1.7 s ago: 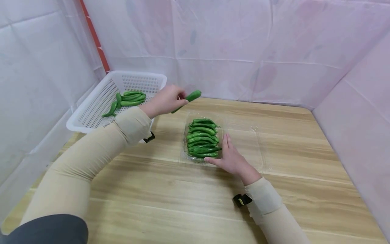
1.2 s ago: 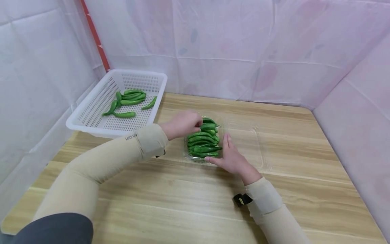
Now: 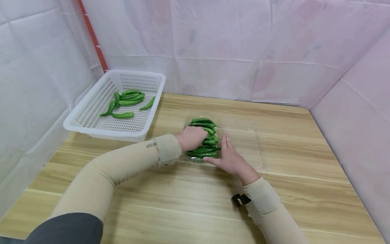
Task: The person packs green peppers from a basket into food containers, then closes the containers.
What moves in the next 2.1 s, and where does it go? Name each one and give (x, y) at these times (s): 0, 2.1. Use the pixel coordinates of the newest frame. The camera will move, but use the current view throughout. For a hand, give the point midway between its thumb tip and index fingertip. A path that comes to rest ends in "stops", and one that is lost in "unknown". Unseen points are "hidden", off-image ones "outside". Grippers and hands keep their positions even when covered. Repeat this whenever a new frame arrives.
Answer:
left hand: (209, 142) (130, 117)

